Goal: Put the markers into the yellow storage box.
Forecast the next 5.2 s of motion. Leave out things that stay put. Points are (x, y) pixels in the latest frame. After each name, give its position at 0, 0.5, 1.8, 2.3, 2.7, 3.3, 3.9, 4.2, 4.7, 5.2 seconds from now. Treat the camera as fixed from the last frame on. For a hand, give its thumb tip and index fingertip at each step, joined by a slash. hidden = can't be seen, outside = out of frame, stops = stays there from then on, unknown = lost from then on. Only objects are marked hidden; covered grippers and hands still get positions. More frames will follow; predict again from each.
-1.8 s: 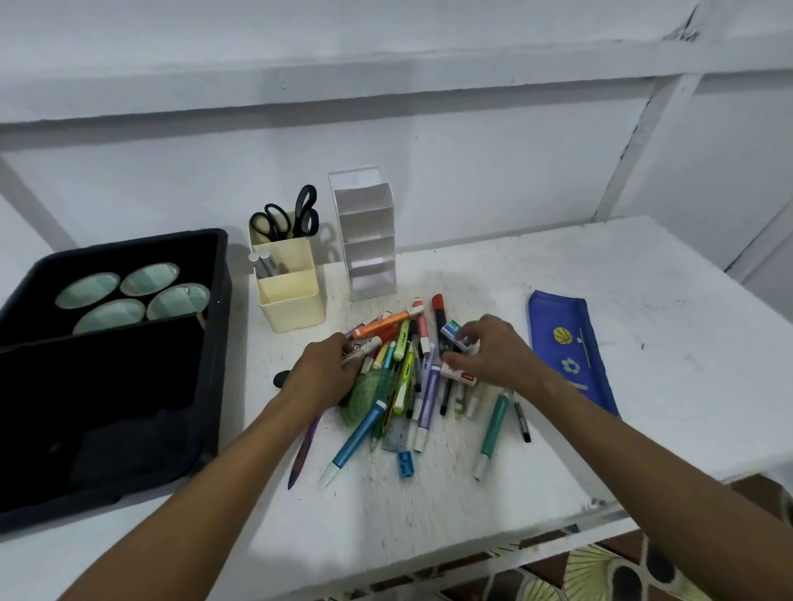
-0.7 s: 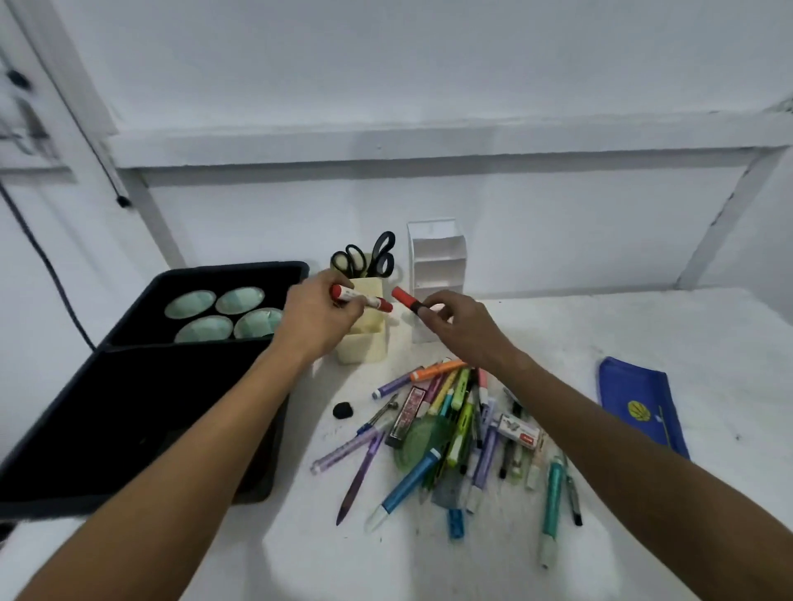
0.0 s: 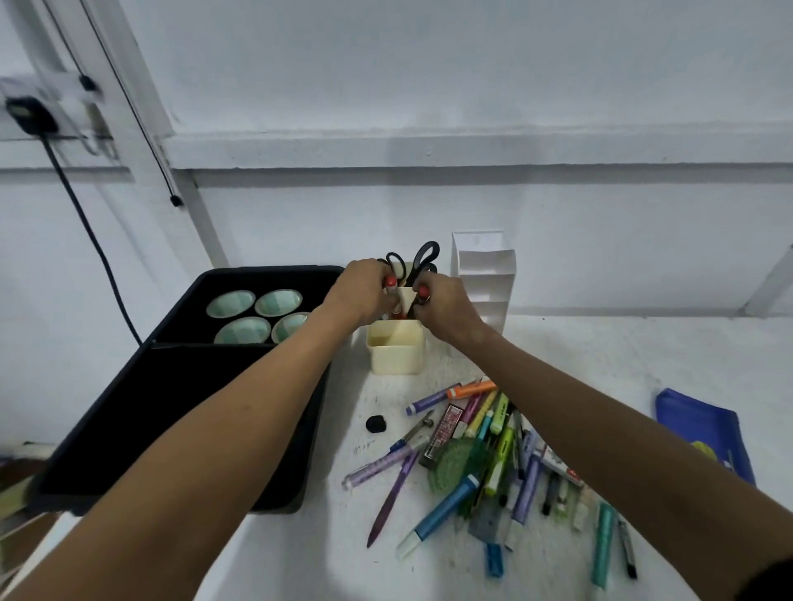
white marker with red cap: (392, 289) (395, 306) stops
black marker with red cap: (420, 297) (408, 307) stops
thin pen with black cap: hidden hidden hidden hidden (505, 427) (388, 288) (366, 322) (363, 335) (375, 341) (375, 341)
thin pen with black cap: (551, 489) (551, 489) (553, 494) (558, 498) (546, 470) (436, 294) (392, 322) (383, 335) (391, 339) (391, 339)
left hand: (391, 293)/(386, 296) (400, 310)/(394, 304) (516, 447)/(547, 450) (516, 448)/(529, 438) (510, 432)/(523, 423) (392, 270)/(387, 258) (374, 327)/(377, 320) (367, 344)/(367, 322) (484, 393)/(478, 384) (517, 478)/(512, 474)
right hand: (425, 307)/(419, 300) (406, 317)/(409, 319) (562, 524)/(542, 490) (565, 519)/(546, 506) (545, 476)/(534, 461) (442, 278)/(444, 266) (391, 324)/(393, 308) (385, 344)/(386, 318) (499, 397)/(496, 377) (640, 538)/(647, 526)

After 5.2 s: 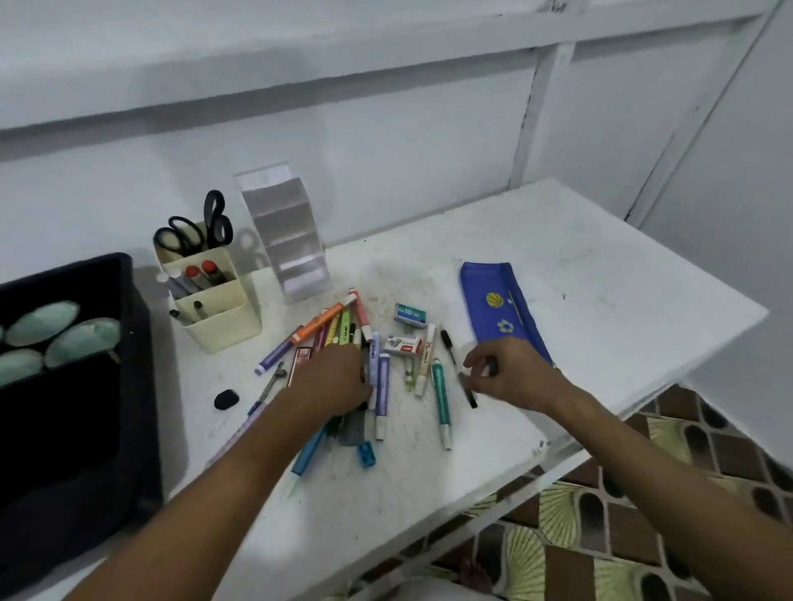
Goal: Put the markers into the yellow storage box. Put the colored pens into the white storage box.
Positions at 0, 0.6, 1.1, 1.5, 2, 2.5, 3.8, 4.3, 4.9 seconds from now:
thin pen with black cap: hidden hidden (347, 335) (219, 265) (201, 290) (198, 303) (220, 303) (220, 303) hidden
thin pen with black cap: (458, 368) (450, 356) (438, 308) (268, 252) (215, 279) (208, 297) (239, 296) (239, 296) hidden
light purple colored pen: (235, 437) (235, 437) (235, 437) (235, 437) (235, 437) (235, 437) (262, 398) (207, 371) (197, 273)
dark purple colored pen: (278, 353) (278, 353) (278, 353) (278, 353) (278, 353) (278, 353) (271, 363) (247, 331) (266, 293)
left hand: (369, 382)/(365, 380) (379, 402)/(364, 382) (335, 338)/(334, 342) (201, 247)/(204, 257) (201, 274)/(200, 282) (199, 309)/(200, 294) (276, 406)/(268, 389) (223, 349)/(224, 352) (214, 269)/(219, 270)
right hand: (462, 379)/(466, 368) (454, 381)/(460, 363) (446, 296)/(444, 288) (286, 240)/(281, 226) (221, 282)/(215, 266) (218, 306)/(214, 289) (271, 366)/(249, 357) (249, 331)/(241, 329) (245, 276)/(227, 258)

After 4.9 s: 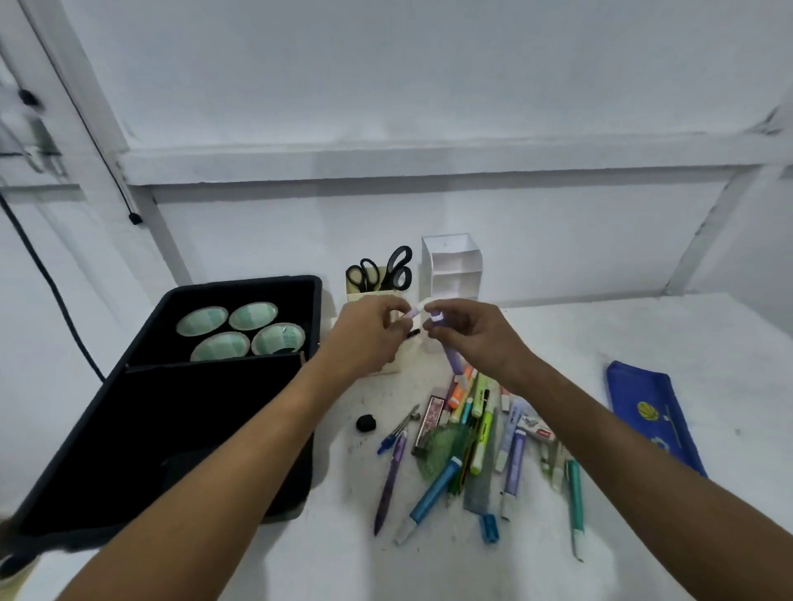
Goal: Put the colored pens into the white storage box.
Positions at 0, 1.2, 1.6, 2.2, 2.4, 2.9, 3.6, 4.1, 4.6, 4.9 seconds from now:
light purple colored pen: (406, 317) (454, 260) (439, 265) (439, 265) (437, 264) (441, 272) stops
dark purple colored pen: (449, 347) (499, 252) (478, 266) (459, 266) (457, 267) (460, 270) (450, 273) (451, 273) stops
left hand: (412, 315)/(413, 317) (454, 254)/(451, 256) (453, 268)/(436, 261) (443, 268)/(439, 267) (438, 270)/(437, 265) (444, 276)/(441, 273) (444, 269)/(438, 273) (447, 288)/(442, 270) (414, 416)/(404, 406) (459, 487)/(433, 473)
right hand: (433, 327)/(424, 309) (485, 258)/(482, 246) (459, 272)/(455, 260) (453, 272)/(439, 267) (452, 271)/(435, 261) (455, 271)/(438, 262) (456, 281)/(448, 268) (463, 293)/(454, 270) (454, 392)/(443, 383) (463, 402)/(448, 394)

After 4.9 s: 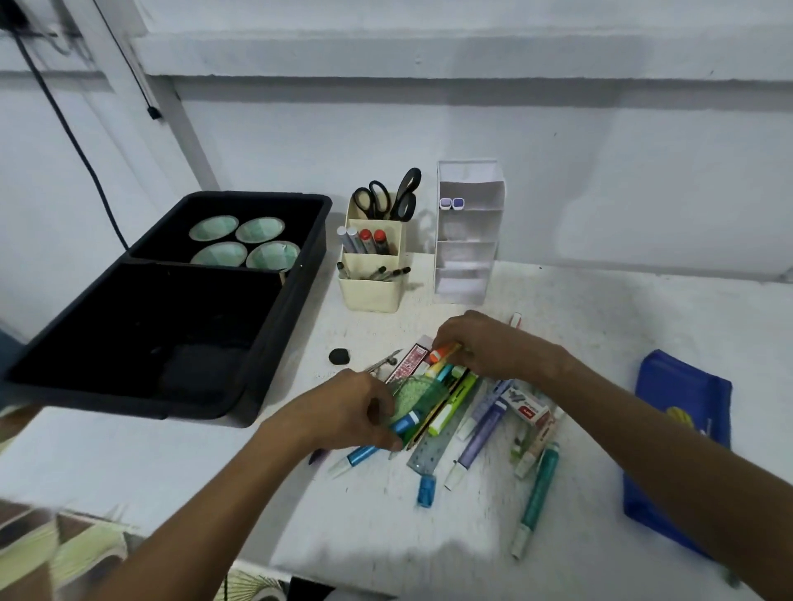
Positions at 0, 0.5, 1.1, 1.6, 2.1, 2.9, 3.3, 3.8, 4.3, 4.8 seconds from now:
blue colored pen: (378, 442) (380, 363) (466, 135) (475, 177) (471, 203) stops
orange colored pen: (441, 353) (442, 296) (518, 151) (499, 196) (484, 206) stops
left hand: (405, 445)/(386, 424) (391, 366)/(405, 321) (471, 124)/(473, 98) (481, 186)/(483, 169) (475, 203)/(476, 189) (473, 214)/(473, 201) (468, 213)/(472, 200) (465, 229)/(470, 190) (435, 325)/(434, 312) (451, 335)/(435, 346)
right hand: (447, 358)/(433, 347) (441, 298)/(428, 291) (518, 147)/(507, 114) (496, 202)/(489, 182) (482, 207)/(471, 189) (484, 212)/(477, 192) (482, 215)/(472, 195) (486, 226)/(484, 193) (474, 353)/(459, 338) (471, 367)/(454, 358)

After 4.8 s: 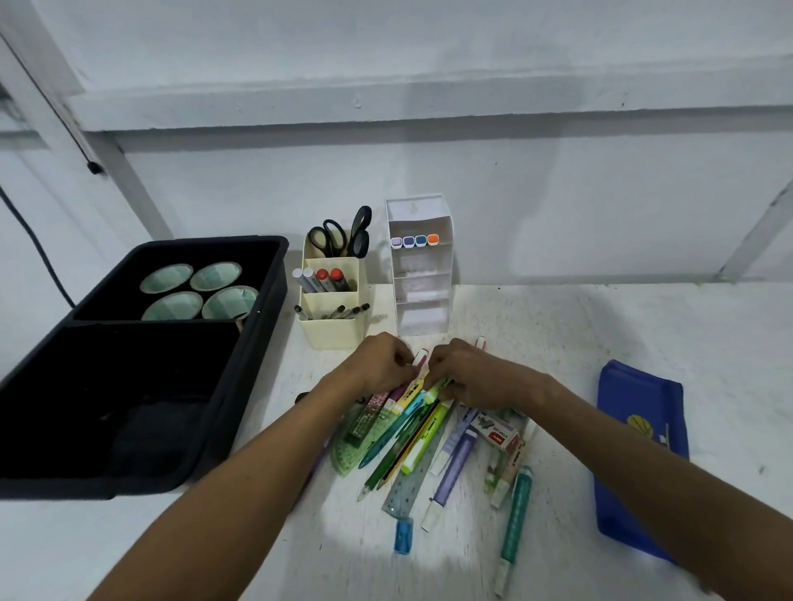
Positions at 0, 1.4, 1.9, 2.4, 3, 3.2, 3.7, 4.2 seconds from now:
magenta colored pen: (409, 372) (396, 263) (401, 272) stops
light green colored pen: (439, 383) (432, 265) (414, 272) stops
left hand: (417, 366)/(402, 378) (399, 270)/(404, 254) (404, 277)/(409, 266) (402, 276)/(404, 266) (397, 279)/(402, 256) (396, 278)/(400, 260) (396, 278)/(399, 273) (400, 282)/(399, 273)
right hand: (440, 397)/(422, 389) (427, 276)/(419, 252) (409, 281)/(404, 255) (407, 282)/(404, 262) (410, 281)/(405, 265) (407, 280)/(409, 268) (416, 279)/(410, 274) (421, 290)/(414, 272)

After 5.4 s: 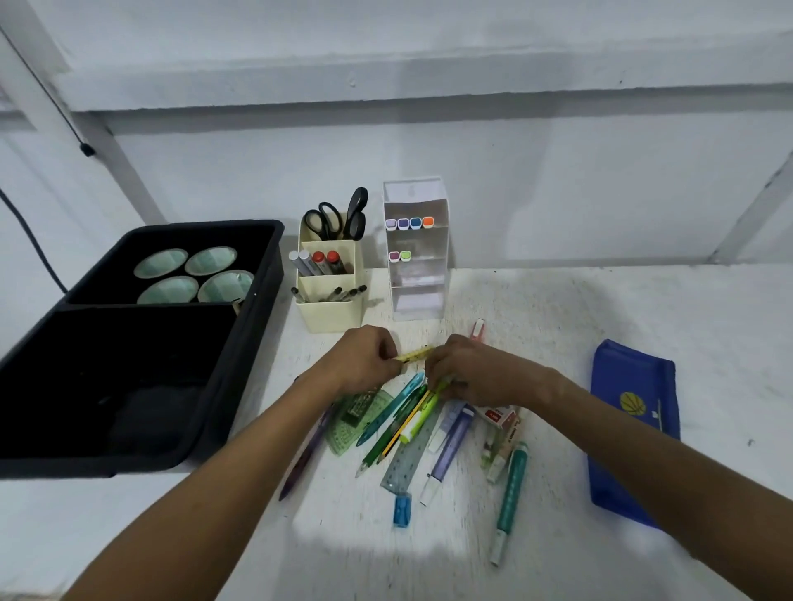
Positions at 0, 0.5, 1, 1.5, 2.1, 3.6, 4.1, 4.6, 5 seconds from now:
yellow colored pen: (414, 354) (393, 270) (410, 232) (406, 233) (416, 250) hidden (415, 256) stops
neon lime colored pen: (423, 414) (443, 272) (466, 243) (451, 237) (442, 255) (427, 256) stops
pale lavender-blue colored pen: (445, 425) (445, 425) (445, 425) (445, 425) (445, 425) (445, 425) (445, 425) (475, 401) (479, 381)
left hand: (404, 365)/(394, 362) (393, 262)/(391, 241) (400, 232)/(402, 217) (412, 236)/(410, 224) (420, 252)/(424, 244) (417, 269)/(422, 241) (413, 355)/(413, 344) (474, 344)/(461, 329) (474, 333)/(462, 325)
right hand: (439, 395)/(427, 391) (448, 305)/(433, 248) (459, 230)/(471, 200) (445, 245)/(456, 219) (433, 262)/(432, 242) (433, 267)/(422, 234) (472, 376)/(456, 369) (494, 387)/(477, 383) (502, 366)/(490, 364)

